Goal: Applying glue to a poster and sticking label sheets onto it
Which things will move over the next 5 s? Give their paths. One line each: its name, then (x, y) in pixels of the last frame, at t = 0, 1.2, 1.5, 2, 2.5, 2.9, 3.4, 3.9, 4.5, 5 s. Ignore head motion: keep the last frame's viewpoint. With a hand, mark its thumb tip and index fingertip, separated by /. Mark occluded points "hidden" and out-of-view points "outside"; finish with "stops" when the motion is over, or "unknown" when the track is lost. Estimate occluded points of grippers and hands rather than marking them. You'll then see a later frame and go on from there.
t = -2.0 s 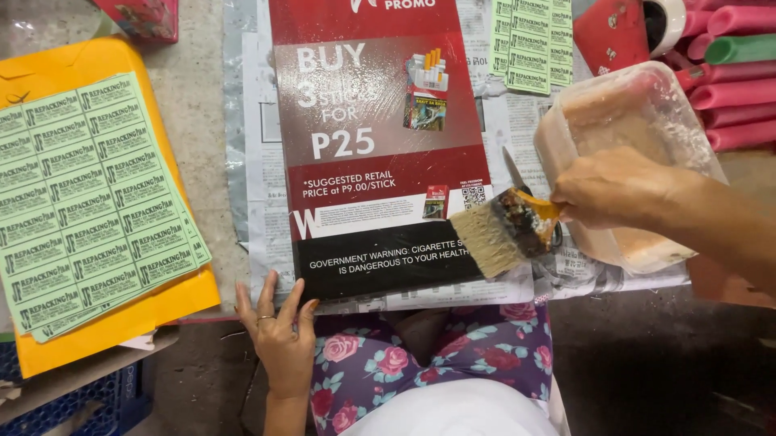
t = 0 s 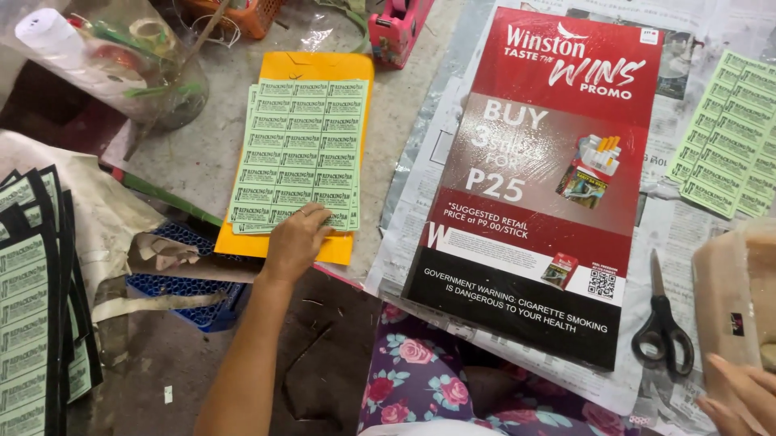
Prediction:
full green label sheet: (303, 154) (300, 156) (300, 157) (304, 155) (306, 157) (305, 156) (278, 151) (356, 200) (574, 67) (576, 61)
left hand: (332, 229)/(331, 213) (317, 218)/(317, 220) (319, 224)/(317, 223) (340, 235)/(330, 220) (347, 236)/(334, 216) (338, 229)/(328, 220) (269, 236)/(266, 227) (326, 316)/(325, 297) (482, 82)/(489, 66) (494, 73)/(503, 58)
right hand: (712, 403)/(713, 357) (477, 327)/(459, 296) (393, 268)/(381, 251) (368, 202)/(359, 195) (363, 199)/(359, 192) (360, 200)/(356, 192) (392, 155)/(358, 176) (423, 118)/(411, 136) (642, 86)/(649, 77) (639, 68)/(647, 62)

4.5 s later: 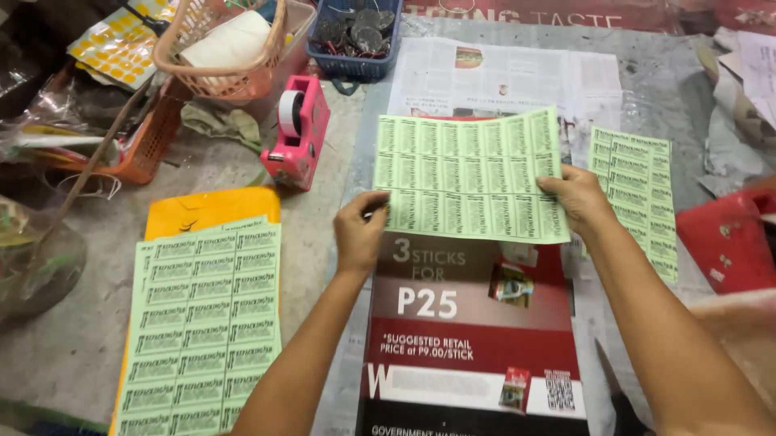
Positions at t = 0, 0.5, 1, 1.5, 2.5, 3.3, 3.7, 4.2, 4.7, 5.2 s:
left hand: (384, 210)/(387, 194) (398, 185)/(403, 171) (416, 175)/(416, 164) (444, 162)/(424, 139) (430, 147)/(414, 123) (406, 210)/(403, 180) (328, 288)/(312, 297) outside/(244, 416) (269, 417)/(263, 400) (259, 413)/(259, 401)
right hand: (534, 182)/(538, 171) (527, 160)/(533, 152) (510, 149)/(520, 128) (474, 151)/(493, 130) (477, 154)/(495, 126) (527, 218)/(527, 177) (526, 220)/(522, 200) (349, 426)/(332, 405) outside/(328, 428) (297, 434)/(277, 416)

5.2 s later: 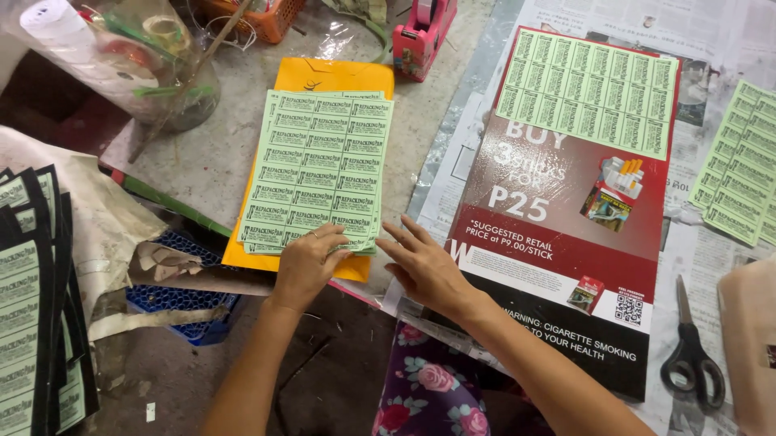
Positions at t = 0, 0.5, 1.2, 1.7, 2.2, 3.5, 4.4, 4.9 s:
full green label sheet: (318, 172) (319, 171) (319, 168) (318, 169) (319, 170) (412, 213) (571, 192) (562, 200)
left hand: (349, 250)/(350, 242) (352, 254)/(350, 244) (351, 253)/(351, 245) (363, 254)/(359, 248) (352, 248)/(354, 245) (335, 326)/(328, 287) (483, 205)/(491, 195) (520, 187)/(518, 162)
right hand: (388, 266)/(377, 245) (385, 266)/(367, 255) (377, 241)/(386, 222) (372, 248)/(380, 221) (366, 246)/(382, 218) (476, 190)/(473, 185) (632, 205)/(669, 187) (534, 140)/(555, 125)

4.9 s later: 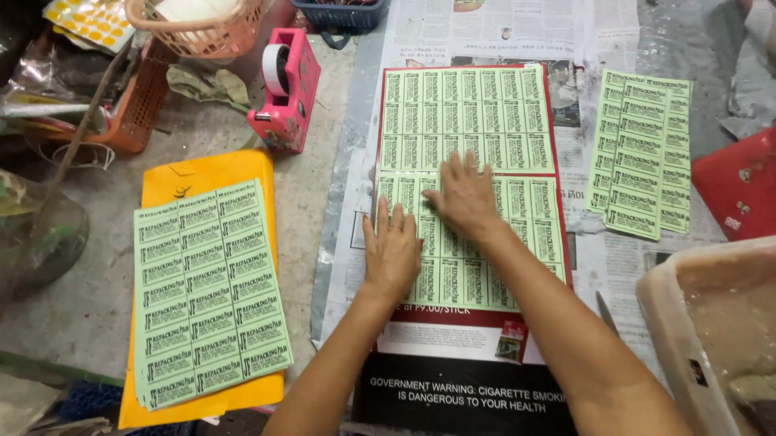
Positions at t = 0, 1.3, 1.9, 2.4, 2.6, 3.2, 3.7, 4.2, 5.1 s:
narrow green label strip: (640, 160) (640, 160) (640, 160) (640, 160) (640, 160) (640, 160) (640, 160) (633, 153) (634, 141)
left hand: (422, 244)/(413, 219) (443, 232)/(418, 196) (446, 233)/(420, 196) (433, 245)/(414, 199) (395, 274)/(393, 217) (377, 294)/(385, 235) (372, 310)/(368, 264) (338, 359)/(333, 316) (582, 315)/(541, 219)
right hand: (422, 190)/(442, 166) (483, 220)/(501, 189) (484, 220)/(502, 189) (503, 218)/(515, 189) (486, 222)/(501, 195) (517, 301)/(495, 241) (633, 221)/(637, 222) (624, 239)/(628, 222) (740, 135)/outside

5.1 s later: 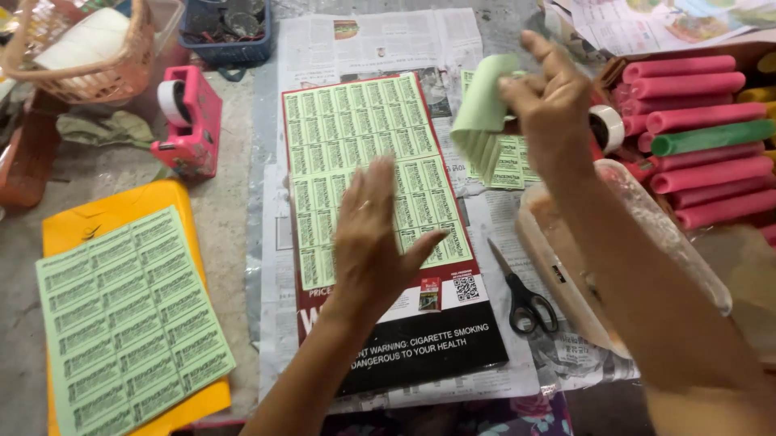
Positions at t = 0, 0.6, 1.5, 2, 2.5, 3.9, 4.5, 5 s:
narrow green label strip: (483, 115) (267, 199) (390, 301) (392, 298) (386, 300) (390, 298) (394, 298) (387, 299)
left hand: (446, 233)/(391, 161) (242, 193)/(219, 176) (302, 310)/(296, 311) (308, 311)/(302, 312) (313, 314)/(313, 307) (326, 318)/(322, 305) (347, 317)/(339, 305) (296, 342)/(292, 320)
right hand: (503, 82)/(523, 34) (358, 259)/(350, 247) (465, 283)/(465, 256) (467, 281)/(470, 252) (455, 290)/(446, 276) (443, 304)/(437, 286) (381, 317)/(375, 305) (505, 158)/(502, 168)

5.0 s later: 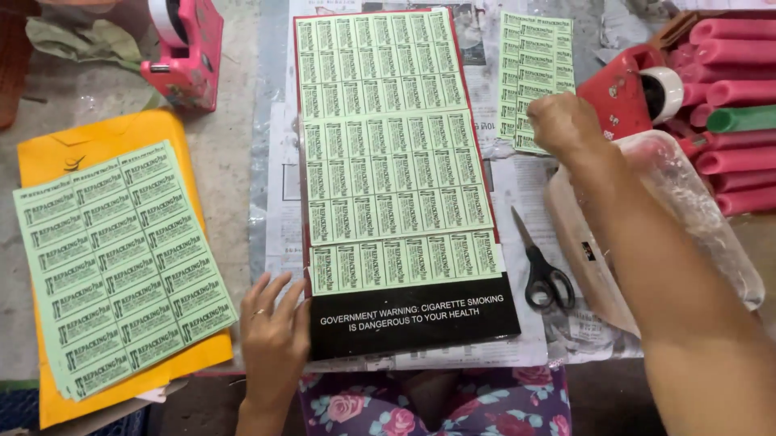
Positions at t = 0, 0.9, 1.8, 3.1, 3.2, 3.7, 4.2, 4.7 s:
narrow green label strip: (536, 82) (535, 87) (300, 155) (402, 317) stops
left hand: (305, 301)/(302, 279) (247, 327)/(237, 307) (264, 142)/(244, 132) (313, 323)/(305, 325) (314, 322)/(304, 322) (335, 337)/(337, 324) stops
right hand: (543, 118)/(536, 129) (543, 112)/(533, 113) (400, 211)/(384, 190) (484, 303)/(491, 269) (483, 302)/(492, 268) (475, 321)/(469, 303) (476, 322)/(472, 304) (467, 323)/(462, 306)

